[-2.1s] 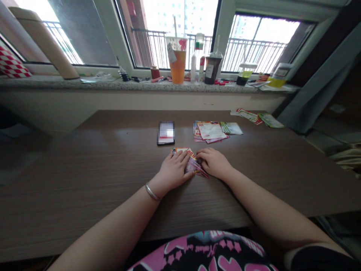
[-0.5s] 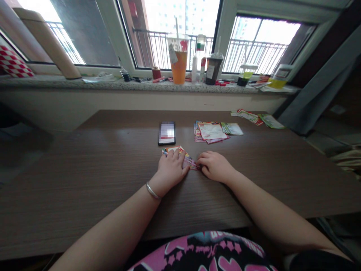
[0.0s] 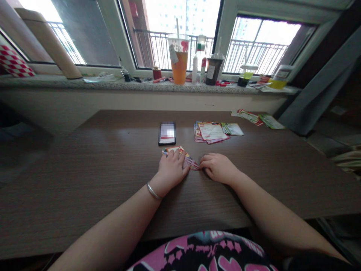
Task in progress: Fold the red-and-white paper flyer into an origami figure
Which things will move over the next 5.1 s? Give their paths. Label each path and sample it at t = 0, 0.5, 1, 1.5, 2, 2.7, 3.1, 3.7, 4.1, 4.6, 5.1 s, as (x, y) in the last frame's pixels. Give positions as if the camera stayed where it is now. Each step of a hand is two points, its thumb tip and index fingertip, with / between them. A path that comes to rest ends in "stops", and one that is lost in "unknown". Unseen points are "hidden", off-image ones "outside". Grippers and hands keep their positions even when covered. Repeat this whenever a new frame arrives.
red-and-white paper flyer: (187, 159) (186, 159) (186, 158) (189, 160) (191, 161) (191, 161) (194, 159) (193, 160) (193, 160) (195, 156) (195, 158)
left hand: (190, 165)/(185, 152) (190, 165)/(185, 152) (190, 165)/(185, 153) (186, 163)/(187, 151) (185, 163)/(186, 151) (186, 166)/(188, 152) (186, 167)/(186, 155) (186, 167)/(186, 157) (186, 162)/(187, 160) (188, 160)/(189, 162) (187, 168)/(194, 167)
right hand: (205, 168)/(200, 170) (207, 169)/(203, 172) (207, 170)/(206, 173) (199, 169)/(197, 161) (202, 165)/(200, 160) (201, 165)/(200, 160) (207, 159)/(202, 150) (206, 162)/(196, 158) (205, 163)/(198, 158) (205, 160)/(204, 154) (204, 161)/(201, 155)

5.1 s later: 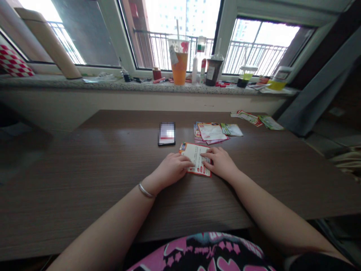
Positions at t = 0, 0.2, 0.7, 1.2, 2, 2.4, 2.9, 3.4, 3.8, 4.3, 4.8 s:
left hand: (187, 169)/(194, 168) (186, 169)/(196, 167) (184, 167)/(191, 164) (186, 172)/(185, 164) (180, 163)/(182, 161) (179, 162)/(182, 160) (183, 158)/(175, 162) (190, 161)/(179, 144) (190, 162)/(179, 146) (181, 162)/(178, 155) (175, 161)/(177, 156)
right hand: (203, 162)/(201, 155) (203, 163)/(200, 155) (203, 169)/(198, 158) (213, 158)/(203, 154) (210, 164)/(204, 163) (211, 162)/(208, 163) (210, 158)/(209, 158) (196, 162)/(201, 152) (197, 162)/(201, 151) (205, 160)/(205, 152) (211, 160)/(207, 157)

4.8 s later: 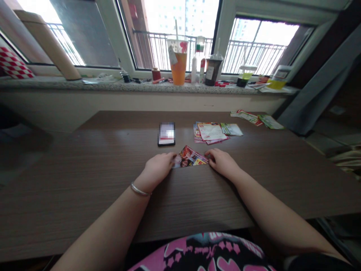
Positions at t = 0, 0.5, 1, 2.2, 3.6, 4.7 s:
left hand: (174, 161)/(176, 156) (169, 166)/(174, 157) (175, 161)/(175, 158) (178, 157)/(180, 158) (185, 172)/(191, 168) (187, 165)/(183, 170)
right hand: (210, 160)/(206, 157) (212, 159)/(206, 157) (212, 158)/(207, 158) (205, 162)/(201, 164) (201, 168)/(200, 170) (198, 168)/(197, 167)

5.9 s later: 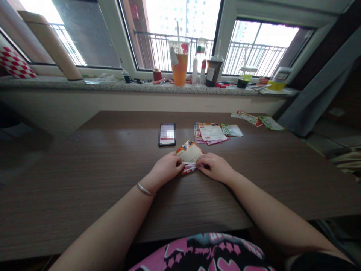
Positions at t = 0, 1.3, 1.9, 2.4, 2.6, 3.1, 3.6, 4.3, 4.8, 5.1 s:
left hand: (184, 165)/(180, 169) (181, 162)/(179, 164) (181, 163)/(179, 166) (181, 163)/(180, 163) (184, 163)/(185, 163) (187, 166)/(189, 164) (186, 168)/(188, 165) (189, 171)/(192, 162) (191, 172)/(191, 163) (193, 175)/(191, 163)
right hand: (199, 168)/(196, 167) (198, 166)/(193, 165) (199, 167)/(194, 166) (198, 167)/(194, 166) (200, 164)/(195, 163) (201, 163)/(197, 161) (203, 162)/(202, 162) stops

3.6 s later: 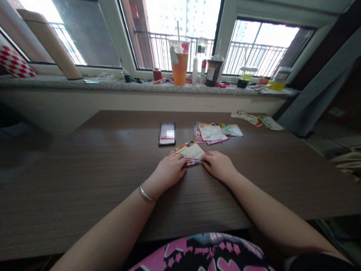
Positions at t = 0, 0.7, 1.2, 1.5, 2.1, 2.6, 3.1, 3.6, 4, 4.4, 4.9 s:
left hand: (186, 168)/(188, 164) (190, 171)/(192, 162) (191, 171)/(191, 163) (194, 175)/(192, 163) (197, 175)/(196, 164) (196, 177)/(198, 165) (196, 178)/(198, 165) (196, 178)/(198, 165) (196, 178)/(197, 167) stops
right hand: (203, 162)/(202, 162) (203, 162)/(202, 162) (202, 162)/(201, 162) (204, 164)/(201, 163) (203, 166)/(200, 165) (202, 166)/(201, 166) (202, 167)/(200, 167) (201, 166)/(199, 166) (204, 165)/(202, 164) (210, 164)/(208, 165) (213, 163)/(211, 165)

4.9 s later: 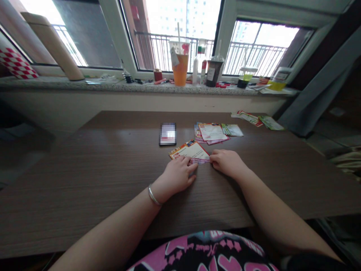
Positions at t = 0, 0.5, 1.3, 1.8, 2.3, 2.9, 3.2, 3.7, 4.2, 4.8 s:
left hand: (196, 177)/(197, 166) (196, 177)/(197, 167) (197, 177)/(198, 166) (200, 176)/(199, 165) (203, 174)/(203, 165) (201, 173)/(202, 163) (198, 172)/(199, 166) (193, 169)/(196, 168) (192, 168)/(194, 170) (188, 169)/(191, 171)
right hand: (213, 162)/(212, 163) (217, 161)/(215, 163) (213, 157)/(213, 156) (207, 161)/(205, 161) stops

